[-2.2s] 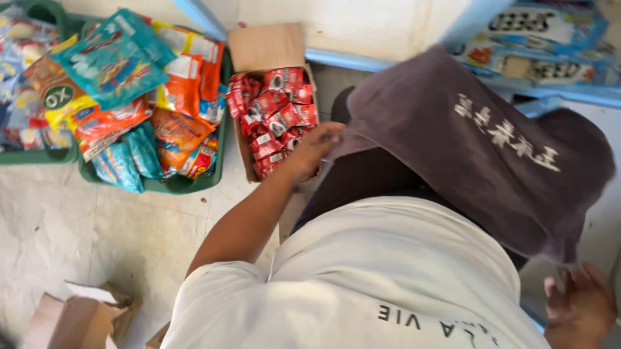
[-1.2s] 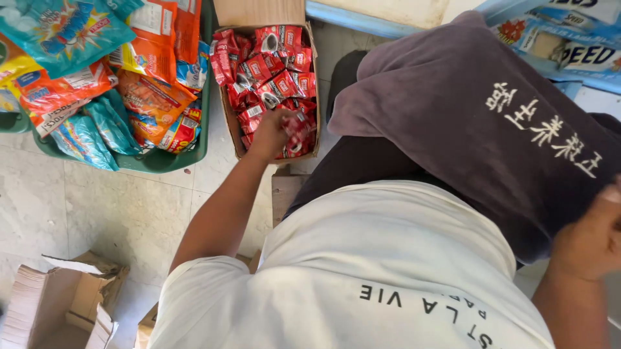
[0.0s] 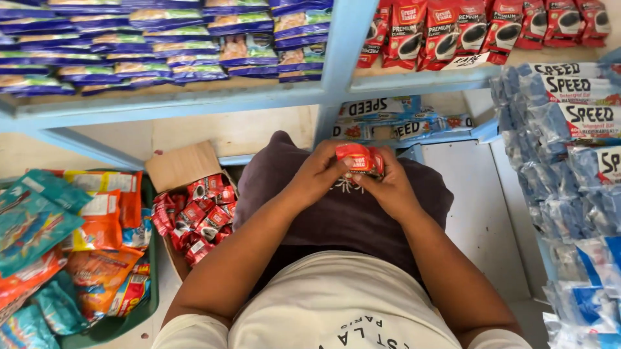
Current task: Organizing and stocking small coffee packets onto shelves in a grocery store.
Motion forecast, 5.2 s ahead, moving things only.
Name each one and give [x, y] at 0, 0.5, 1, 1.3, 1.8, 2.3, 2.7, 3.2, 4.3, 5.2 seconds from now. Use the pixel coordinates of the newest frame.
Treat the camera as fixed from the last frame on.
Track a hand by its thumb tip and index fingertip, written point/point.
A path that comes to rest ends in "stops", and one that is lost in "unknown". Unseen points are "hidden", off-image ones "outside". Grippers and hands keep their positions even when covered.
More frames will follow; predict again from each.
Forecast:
red coffee packet: [359, 160] [348, 132] [356, 144] [350, 147] [356, 163] [355, 152] [357, 163] [352, 138] [383, 50] outside
left hand: [348, 162]/[354, 148] [331, 138]/[341, 135] [342, 150]/[347, 142] [339, 151]/[342, 133] [342, 165]/[340, 167] [336, 158]/[336, 156] [341, 166]/[346, 157] [347, 169]/[347, 145] [347, 195]/[353, 181] [346, 195]/[353, 184]
right hand: [355, 177]/[361, 150] [373, 162]/[381, 151] [383, 169]/[383, 158] [379, 172]/[378, 161] [387, 161]/[386, 160] [375, 162]/[376, 145] [361, 176]/[360, 154] [355, 164]/[365, 142] [386, 82]/[395, 72] outside

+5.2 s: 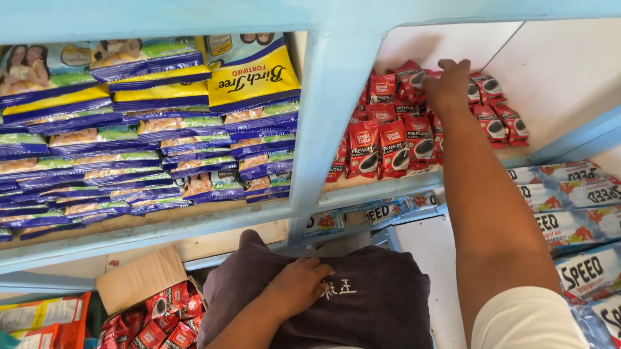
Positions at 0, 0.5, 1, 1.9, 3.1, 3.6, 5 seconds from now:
red coffee packet: [411, 81] [419, 82] [427, 83] stops
red coffee packet: [382, 88] [394, 67] [462, 83] [449, 87] stops
red coffee packet: hidden hidden hidden [380, 92] [468, 102] [480, 90] [480, 90]
red coffee packet: [394, 147] [394, 147] [394, 147] [394, 147] [394, 147] [398, 156] [506, 90]
right hand: [425, 79]/[436, 71] [409, 58]/[412, 59] [475, 71]/[479, 72] [354, 94]/[363, 83] [488, 80]/[497, 70] [400, 146]/[397, 132] [518, 79]/[533, 72]

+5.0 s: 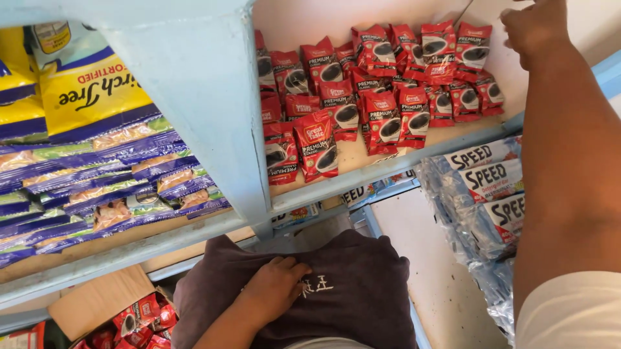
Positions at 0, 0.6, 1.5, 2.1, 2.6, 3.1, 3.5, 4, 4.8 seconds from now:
red coffee packet: [316, 145] [327, 141] [484, 18] [435, 28] [446, 17] stops
red coffee packet: [279, 153] [279, 153] [279, 153] [279, 153] [279, 153] [303, 166] [408, 74] [470, 71] [439, 59]
right hand: [505, 15]/[522, 3] [343, 138]/[354, 126] [455, 53]/outside [429, 42]/[451, 16] [361, 48]/[370, 34] [313, 152]/[313, 147] [425, 75]/[422, 69] [480, 73]/[478, 49] [443, 74]/[467, 55]

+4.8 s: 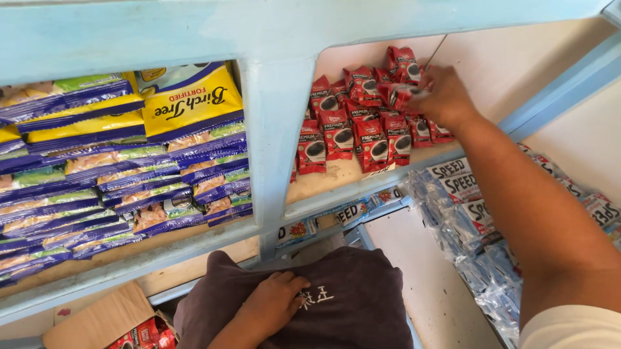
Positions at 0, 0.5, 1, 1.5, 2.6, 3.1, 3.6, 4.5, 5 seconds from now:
red coffee packet: [400, 95] [364, 70] [380, 61] stops
red coffee packet: hidden hidden hidden [343, 85] [434, 82] hidden hidden [438, 51] [438, 51]
red coffee packet: hidden hidden hidden hidden [288, 142] [288, 142] [288, 142] [302, 148] [309, 152]
left hand: [303, 302]/[307, 286] [302, 301]/[306, 285] [301, 301]/[306, 283] [302, 303]/[308, 284] [312, 292]/[316, 276] stops
right hand: [405, 107]/[422, 91] [369, 77]/[381, 67] [269, 87]/[269, 81] [329, 70]/[332, 59] [434, 94]/[442, 61] unknown

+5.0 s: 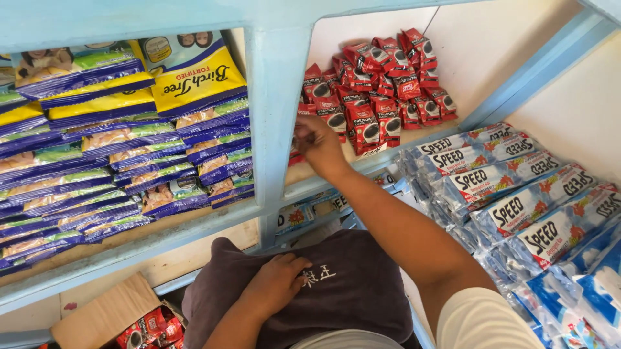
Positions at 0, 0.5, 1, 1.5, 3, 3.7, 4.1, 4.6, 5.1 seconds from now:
red coffee packet: [299, 143] [381, 95] [376, 90] [376, 90] [376, 90] [376, 90] [376, 90] [376, 90] hidden
red coffee packet: [303, 133] [303, 133] [306, 131] [345, 70] [404, 84] [404, 84] [404, 84] [404, 84] hidden
red coffee packet: [331, 116] [331, 116] [331, 116] [331, 116] [323, 106] [370, 45] [431, 72] [438, 73] [438, 73]
left hand: [305, 280]/[309, 265] [305, 280]/[310, 265] [303, 279]/[308, 264] [302, 280]/[306, 265] [307, 276]/[310, 261] [306, 271]/[309, 255] [311, 265]/[313, 251] [313, 261]/[315, 249] [313, 265]/[317, 255]
right hand: [295, 144]/[290, 119] [397, 99]/[396, 76] [301, 134]/[306, 106] [349, 95]/[352, 53] [317, 135]/[330, 115] [376, 79]/[384, 21] [424, 96]/[441, 65] [421, 86]/[435, 53] unknown

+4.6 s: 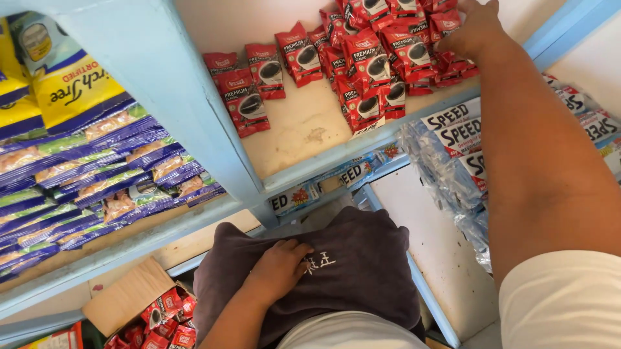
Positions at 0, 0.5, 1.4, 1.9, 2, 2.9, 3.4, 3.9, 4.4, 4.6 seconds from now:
red coffee packet: hidden hidden hidden hidden outside [228, 342] [265, 296] [274, 311] [294, 309] [268, 285]
left hand: [306, 266]/[310, 251] [300, 277]/[305, 265] outside/[178, 343] outside/[182, 341] outside/[176, 345] [204, 333]/[188, 324] [223, 314]/[210, 297] [254, 324]/[254, 311] [264, 321]/[263, 319] [247, 303]/[249, 302]

